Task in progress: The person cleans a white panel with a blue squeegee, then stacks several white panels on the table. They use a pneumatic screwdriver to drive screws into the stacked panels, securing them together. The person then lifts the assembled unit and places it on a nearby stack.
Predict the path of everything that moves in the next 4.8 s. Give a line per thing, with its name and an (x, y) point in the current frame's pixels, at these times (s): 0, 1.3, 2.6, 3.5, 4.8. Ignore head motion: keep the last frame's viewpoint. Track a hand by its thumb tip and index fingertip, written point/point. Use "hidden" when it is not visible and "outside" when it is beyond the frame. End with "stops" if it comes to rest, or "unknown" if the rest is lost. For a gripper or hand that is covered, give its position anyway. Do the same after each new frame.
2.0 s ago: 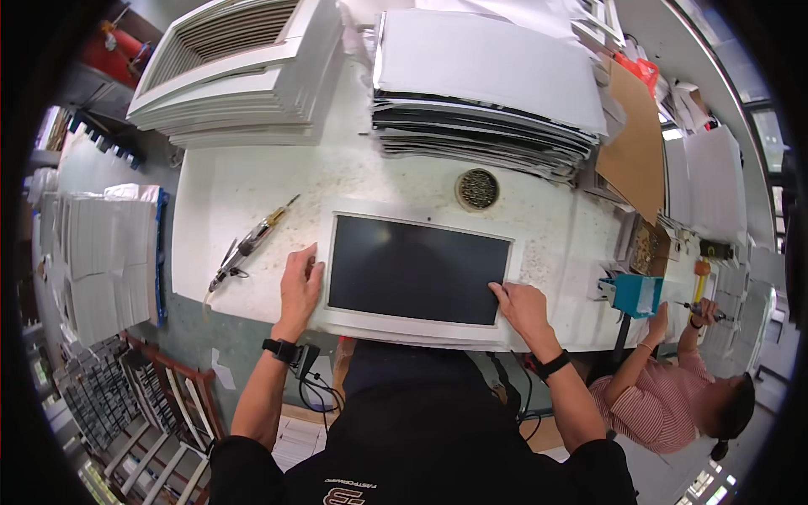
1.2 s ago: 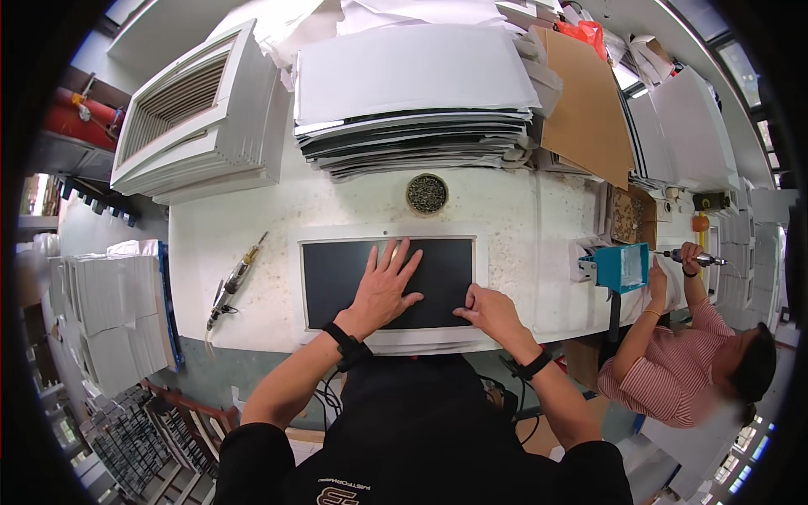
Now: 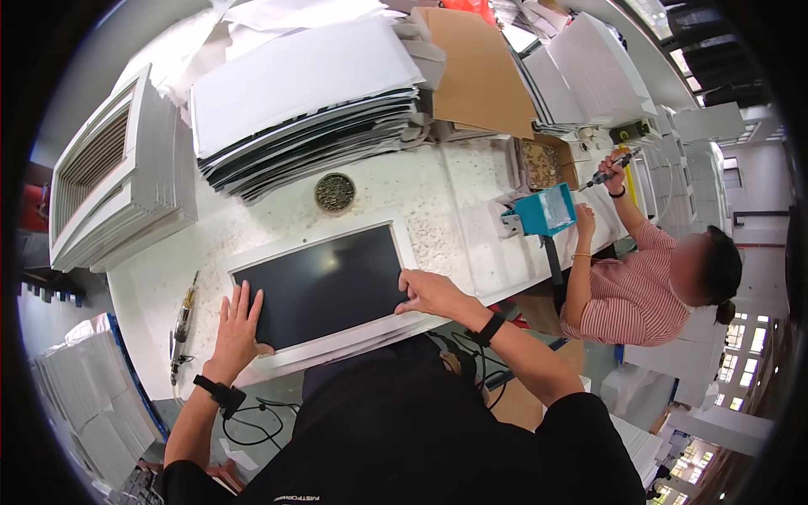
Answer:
teal glue roller with hopper: (544, 212) (510, 206) (333, 251) (426, 253) (297, 255)
left hand: (270, 355)/(257, 292) (490, 268)/(472, 259) (261, 327)/(235, 323) (256, 324)/(234, 322) (253, 330)/(230, 321)
right hand: (399, 310)/(408, 288) (526, 244)/(527, 240) (368, 263)/(363, 250) (455, 270)/(457, 263) (328, 271)/(327, 259)

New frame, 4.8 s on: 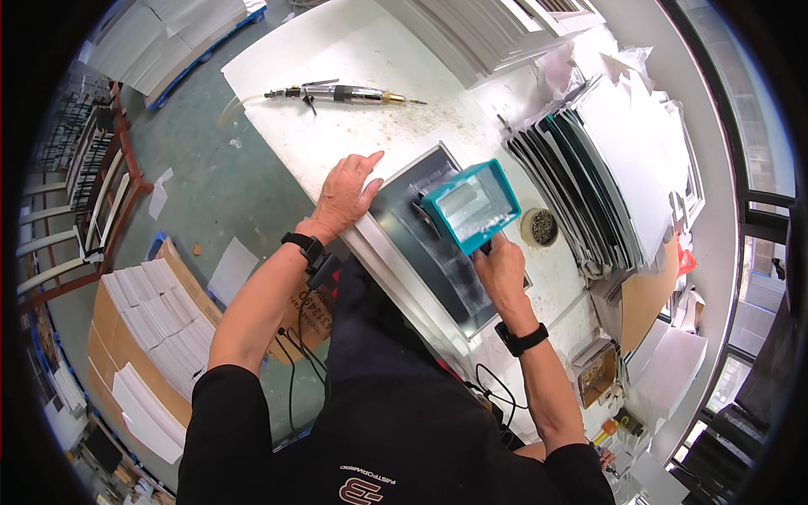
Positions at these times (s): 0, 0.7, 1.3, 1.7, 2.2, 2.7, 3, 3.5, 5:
teal glue roller with hopper: (470, 208) (485, 308) (429, 199) (505, 293) (594, 383) (579, 403) (578, 396) stops
white backing board with brown reverse: (649, 297) (649, 297) (649, 297) (649, 297) (649, 297) (649, 297) (649, 297) (649, 297) (665, 324)
left hand: (378, 184)/(381, 155) (369, 176)/(376, 152) (372, 180)/(375, 151) (369, 180)/(373, 151) (359, 174)/(365, 150) (353, 166)/(358, 145) (350, 164)/(355, 142) (483, 244)/(495, 205) (604, 348)/(598, 351)
right hand: (473, 247)/(484, 241) (493, 338)/(501, 333) (445, 240)/(455, 229) (502, 324)/(511, 319) (556, 394)/(555, 397) (547, 410)/(546, 413) (545, 401)/(545, 405) (544, 415)/(556, 417) (613, 384)/(621, 371)

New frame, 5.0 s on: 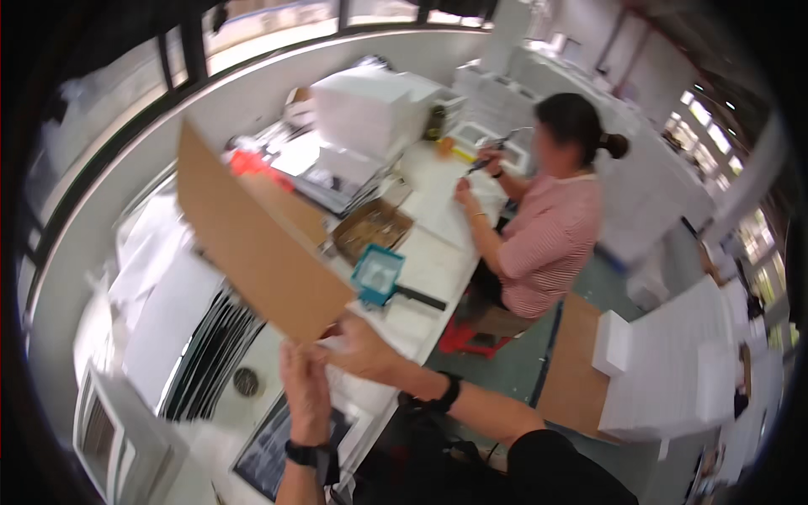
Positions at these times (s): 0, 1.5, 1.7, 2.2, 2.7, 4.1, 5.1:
white backing board with brown reverse: (259, 240) (364, 464) (364, 469) (374, 474) (324, 440) (303, 383) (295, 421)
left hand: (290, 343)/(297, 342) outside/(308, 496) outside outside outside outside outside
right hand: (300, 353)/(296, 325) (438, 426)/(432, 435) (433, 428)/(422, 426) (442, 438)/(430, 433) (389, 407)/(383, 379) (302, 362)/(292, 338) (306, 366)/(297, 344)

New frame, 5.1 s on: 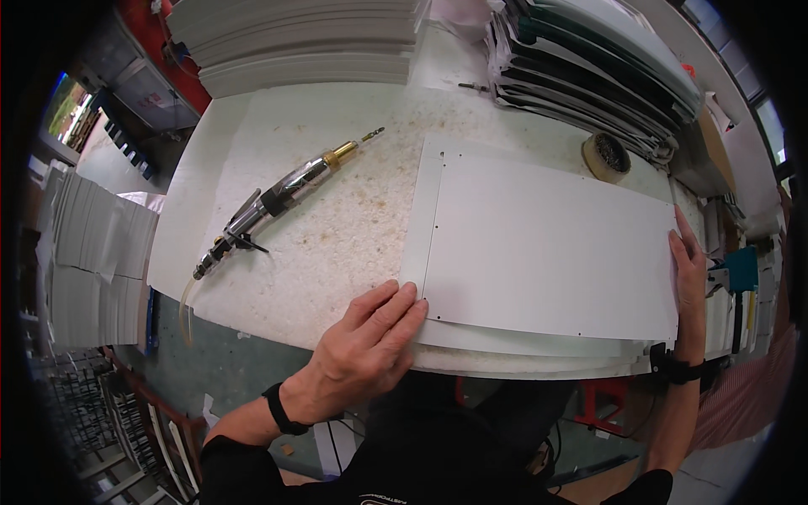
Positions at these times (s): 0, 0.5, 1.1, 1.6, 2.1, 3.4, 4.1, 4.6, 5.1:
white backing board with brown reverse: (558, 249) (564, 250) (555, 255) (548, 260) (563, 264) (563, 270) (537, 252) (534, 238) (537, 242)
left hand: (395, 341)/(421, 304) (425, 301)/(453, 240) (432, 287)/(448, 170) (406, 293)/(428, 167) (431, 298)/(463, 190) (593, 274)/(614, 205) (569, 272)/(572, 192) (462, 240)/(441, 150) (472, 245)/(447, 158)
right hand: (673, 234)/(673, 211) (669, 233)/(671, 209) (660, 236)/(662, 215) (630, 243)/(638, 216) (614, 249)/(630, 216) (617, 330)/(641, 258) (621, 326)/(643, 259) (620, 330)/(644, 254) (515, 313)/(527, 213)

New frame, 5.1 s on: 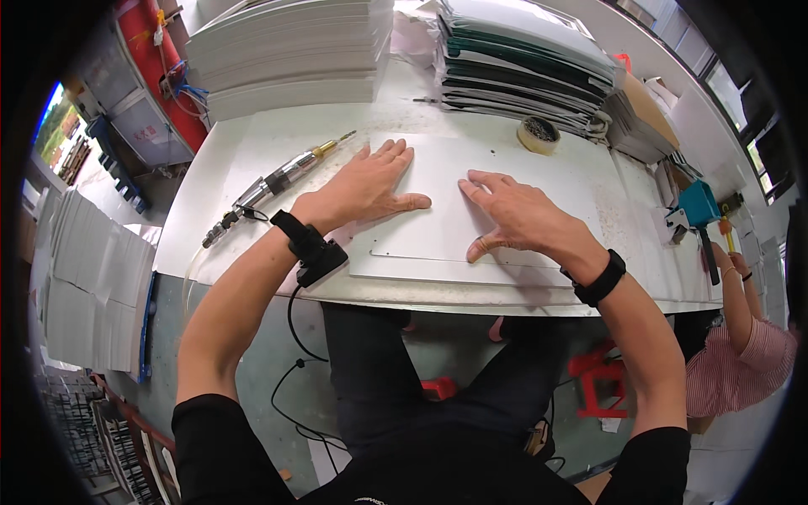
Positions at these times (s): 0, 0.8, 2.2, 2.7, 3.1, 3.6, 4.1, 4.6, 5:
silver pneumatic screwdriver: (278, 182) (278, 182) (278, 182) (267, 164) (612, 42) (699, 212) (683, 195) (659, 158) (679, 153)
left hand: (428, 208)/(404, 150) (378, 286)/(383, 248) (326, 349)/(321, 342) (362, 386)/(357, 380) (353, 364)/(353, 354) (360, 365)/(347, 373) (357, 486)/(361, 490) (365, 457)/(373, 461) (334, 429)/(333, 432)
right hand: (474, 262)/(471, 182) (433, 257)/(429, 167) (310, 189)/(273, 160) (277, 177)/(266, 153) (566, 8)/(550, 21) (734, 175)/(718, 160) (724, 153)/(704, 131) (691, 100)/(681, 94) (707, 116)/(698, 106)

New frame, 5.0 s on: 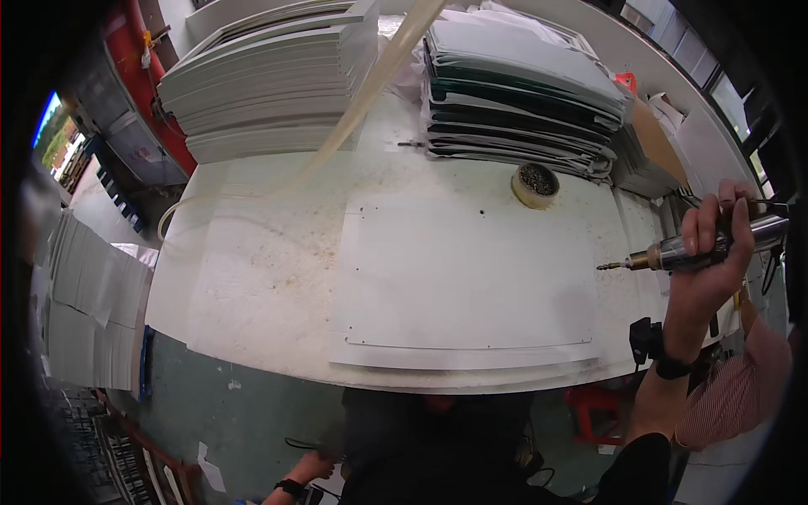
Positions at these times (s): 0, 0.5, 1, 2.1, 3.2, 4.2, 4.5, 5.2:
silver pneumatic screwdriver: (701, 247) (751, 296) (736, 266) (714, 266) (666, 243) (510, 310) (498, 311) (375, 295)
handful of small screws: hidden hidden hidden (468, 239) (491, 248) (491, 248) (491, 248) hidden
single small screw: hidden hidden hidden hidden (445, 263) (380, 342) (381, 342) (370, 339)
left hand: (327, 462)/(327, 464) (492, 256)/(489, 247) (533, 188)/(536, 182) (530, 240)/(530, 237) (444, 261)/(439, 257) (365, 340)/(377, 343) (364, 342)/(381, 341) (359, 346)/(367, 333)
right hand: (741, 208)/(733, 193) (757, 252)/(748, 238) (724, 241)/(725, 227) (696, 238)/(696, 223) (639, 208)/(633, 190) (602, 216)/(557, 219) (592, 216)/(550, 220) (325, 251)/(339, 255)

